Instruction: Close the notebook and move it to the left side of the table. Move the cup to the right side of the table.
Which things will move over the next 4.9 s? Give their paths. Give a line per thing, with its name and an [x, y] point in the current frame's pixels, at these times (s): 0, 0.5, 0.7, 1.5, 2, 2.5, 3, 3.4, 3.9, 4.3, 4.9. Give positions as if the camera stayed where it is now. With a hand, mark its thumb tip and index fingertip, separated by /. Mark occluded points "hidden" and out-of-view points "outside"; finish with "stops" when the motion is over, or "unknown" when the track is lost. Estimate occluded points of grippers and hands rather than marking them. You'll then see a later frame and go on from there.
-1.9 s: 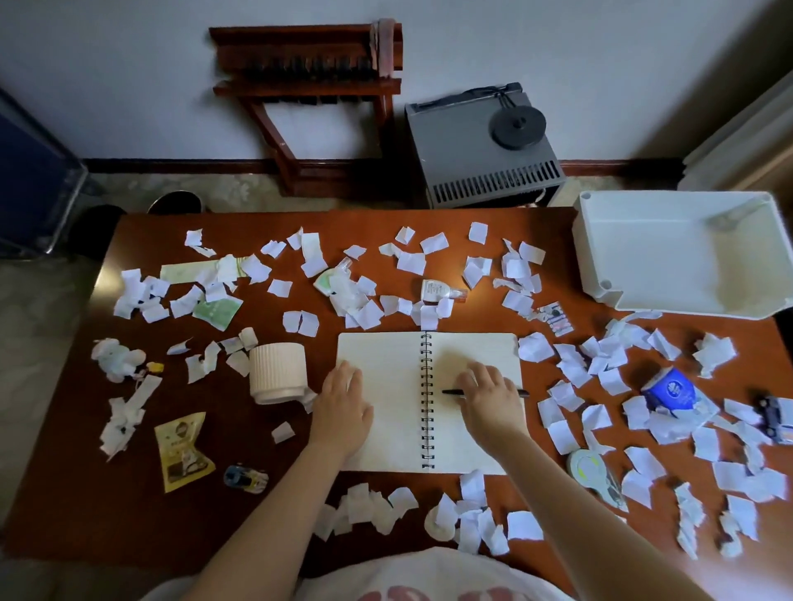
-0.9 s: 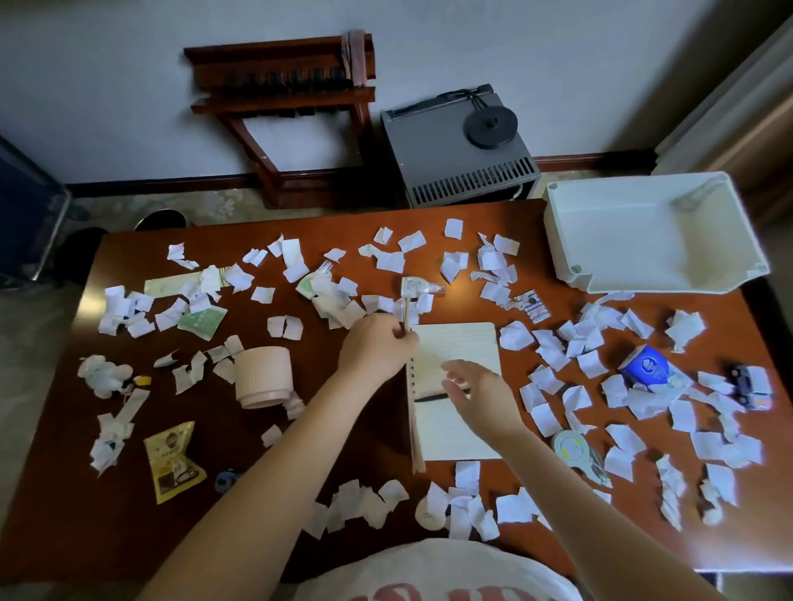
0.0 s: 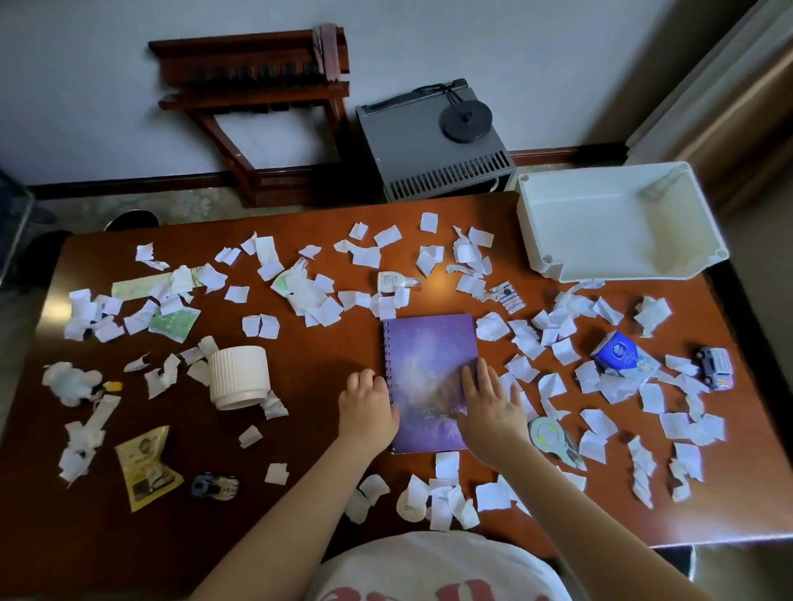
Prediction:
purple spiral notebook: [431, 383] [437, 376] [423, 378] [241, 460] [195, 458] [131, 518] [148, 496] [68, 531] [29, 533] [45, 523] [29, 537]
left hand: [395, 394]/[382, 376] [409, 375]/[398, 371] [389, 380]/[379, 374] [204, 474]/[199, 460] [154, 459]/[158, 444] [101, 452]/[73, 432] [165, 444]/[141, 410] [24, 479]/[26, 451] [36, 486]/outside [59, 473]/[11, 458] [163, 446]/[143, 422]
right hand: [454, 409]/[465, 360] [452, 394]/[471, 357] [447, 388]/[470, 347] [272, 448]/[279, 428] [223, 444]/[233, 433] [178, 469]/[193, 457] [196, 454]/[209, 441] [119, 475]/[133, 463] [83, 518]/[89, 494] [90, 504]/[98, 483] [235, 435]/[235, 402]

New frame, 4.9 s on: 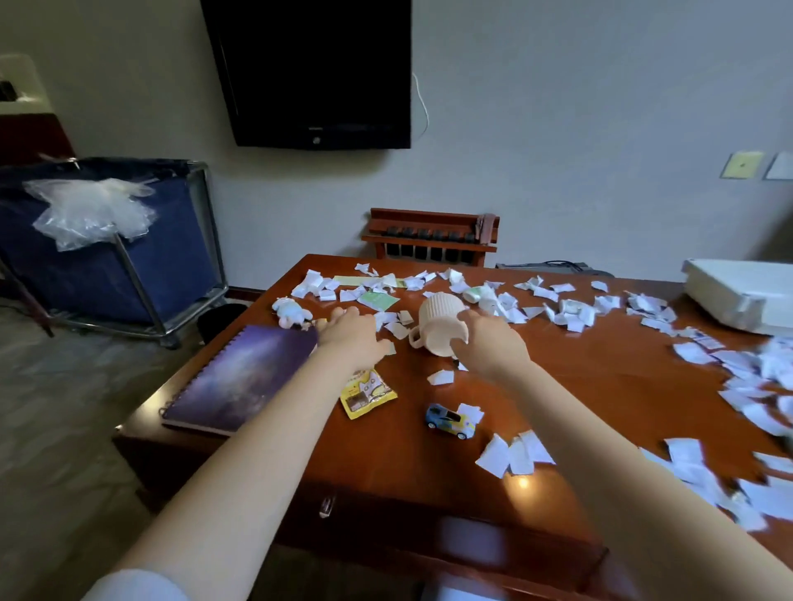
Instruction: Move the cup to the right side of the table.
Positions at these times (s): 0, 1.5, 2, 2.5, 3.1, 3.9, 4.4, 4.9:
pale pink ribbed mug: [442, 323] outside outside outside outside outside stops
left hand: [386, 335]/[367, 323] [783, 343]/[763, 337] outside outside outside outside outside outside/[777, 356]
right hand: [458, 335]/[459, 316] [784, 396]/outside outside outside outside outside outside outside

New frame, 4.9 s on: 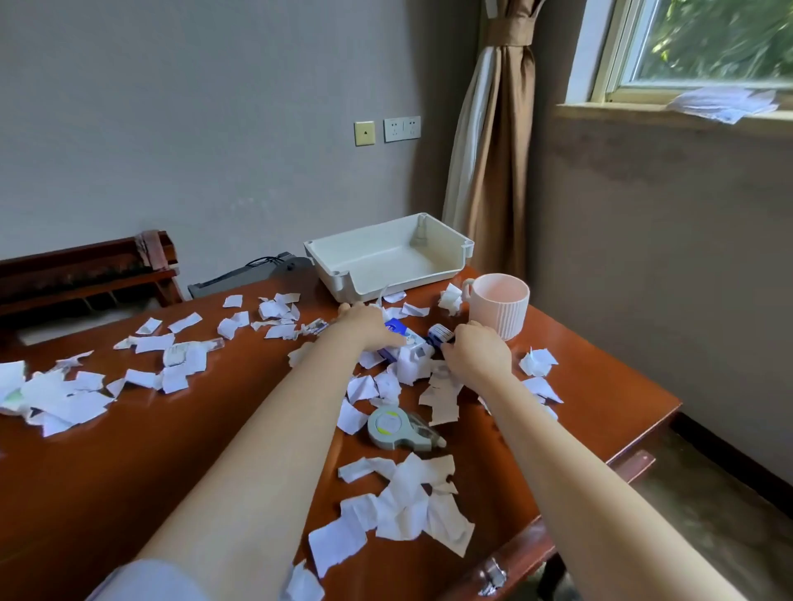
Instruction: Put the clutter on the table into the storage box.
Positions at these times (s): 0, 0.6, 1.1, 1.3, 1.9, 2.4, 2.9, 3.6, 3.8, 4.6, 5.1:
blue and white packet: [401, 336] [405, 307] [339, 231] [341, 248] [338, 262] stops
gray toy SUV: [441, 337] [455, 307] [386, 240] [365, 240] [356, 263] stops
small white glue bottle: [197, 346] [197, 346] [197, 346] [197, 346] [197, 346] [197, 346] [197, 346] [192, 291] [239, 235] [315, 236] [381, 230]
small printed blister pack: [316, 327] [316, 327] [316, 327] [316, 327] [316, 327] [316, 327] [316, 327] [305, 284] [344, 243] [367, 259] [367, 259]
left hand: [404, 335]/[374, 324] [405, 305]/[390, 286] [335, 224]/[330, 226] [340, 241]/[338, 242] [328, 252]/[328, 255] [316, 237]/[312, 236] [188, 328]/[185, 318] [188, 303]/[183, 289] [239, 240]/[237, 237] [311, 243]/[306, 205] [324, 241]/[308, 227]
right hand: [453, 343]/[455, 339] [460, 313]/[462, 298] [392, 245]/[398, 250] [368, 241]/[379, 251] [363, 265]/[361, 266] [354, 235]/[355, 228] [323, 321]/[313, 296] [318, 287]/[314, 274] [357, 249]/[353, 253] [364, 225]/[367, 230] [395, 231]/[399, 242]

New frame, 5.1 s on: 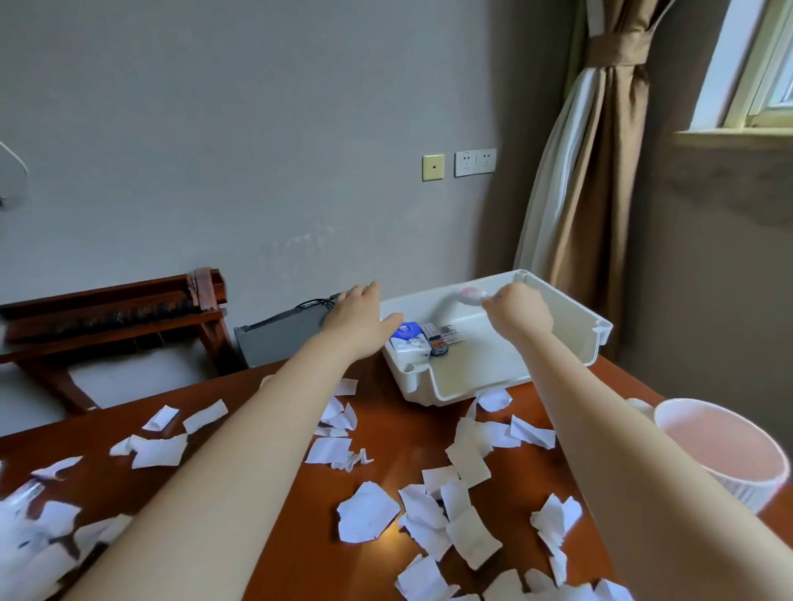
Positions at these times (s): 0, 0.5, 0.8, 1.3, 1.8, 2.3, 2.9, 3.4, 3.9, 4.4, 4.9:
small white glue bottle: [472, 296] [462, 320] stops
green correction tape dispenser: outside outside outside outside outside outside outside outside [379, 322] [384, 309] [463, 313]
small roll of tape: hidden hidden hidden outside outside outside outside outside [485, 338] [434, 347] hidden
left hand: [396, 313]/[375, 290] [391, 326]/[371, 320] [387, 349]/[368, 339] outside outside outside outside outside/[161, 592] [342, 306]/[350, 321] [353, 296]/[364, 307] [396, 302]/[394, 307]
right hand: [491, 298]/[496, 314] [466, 316]/[482, 320] [466, 326]/[468, 318] outside outside outside outside outside [472, 341]/[493, 326] [425, 346]/[431, 352] [473, 322]/[469, 320]

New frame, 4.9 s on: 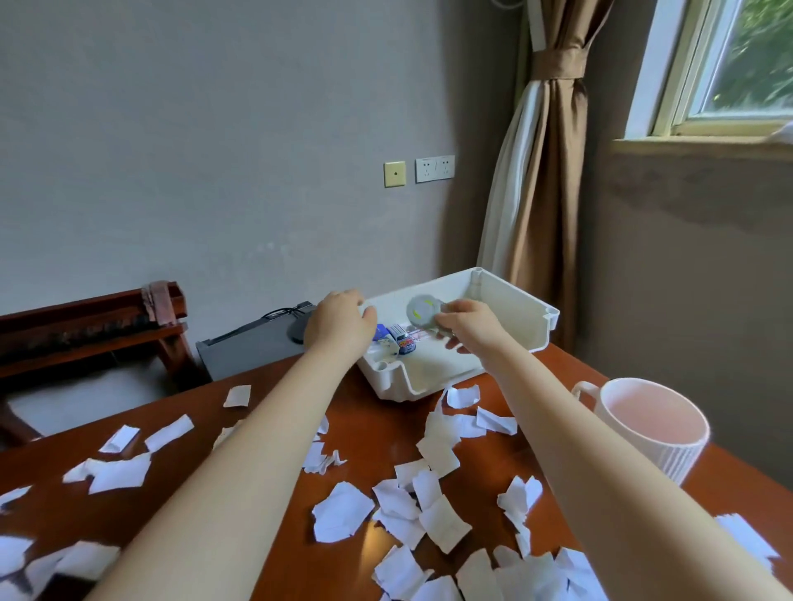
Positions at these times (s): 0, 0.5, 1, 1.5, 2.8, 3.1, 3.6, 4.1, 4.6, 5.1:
green correction tape dispenser: [429, 312] [418, 366] hidden hidden hidden hidden hidden hidden [420, 374] [420, 374]
small pale green packet: hidden hidden hidden hidden outside outside outside [253, 480] [450, 328] [434, 349]
flat green sachet: outside outside outside outside outside outside outside [35, 555] [330, 340] [364, 326]
left hand: [363, 305]/[362, 309] [360, 337]/[346, 343] [224, 398]/[213, 384] outside outside outside outside [47, 513]/[73, 482] [317, 327]/[321, 329] [350, 318]/[353, 319]
right hand: [438, 320]/[434, 319] [423, 352]/[428, 341] [314, 371]/[312, 350] [77, 577]/[97, 562] outside outside outside [209, 519]/[271, 446] [471, 350]/[459, 335] [444, 343]/[449, 346]

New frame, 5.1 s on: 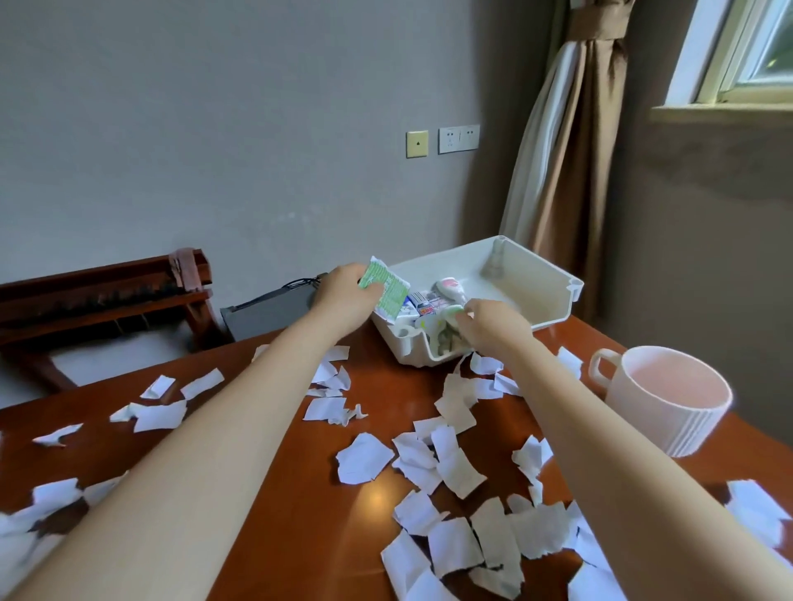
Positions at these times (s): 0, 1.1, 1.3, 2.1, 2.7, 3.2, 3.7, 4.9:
flat green sachet: [387, 289] [480, 315] [473, 315] [481, 324] stops
blue and yellow toy car: outside outside outside outside outside outside outside [490, 287]
left hand: [373, 282]/[375, 284] [396, 313]/[385, 310] [392, 314]/[381, 318] outside/[60, 541] unknown
right hand: [464, 311]/[468, 314] [494, 317]/[502, 309] [467, 314]/[487, 308] [201, 516]/[228, 472] unknown

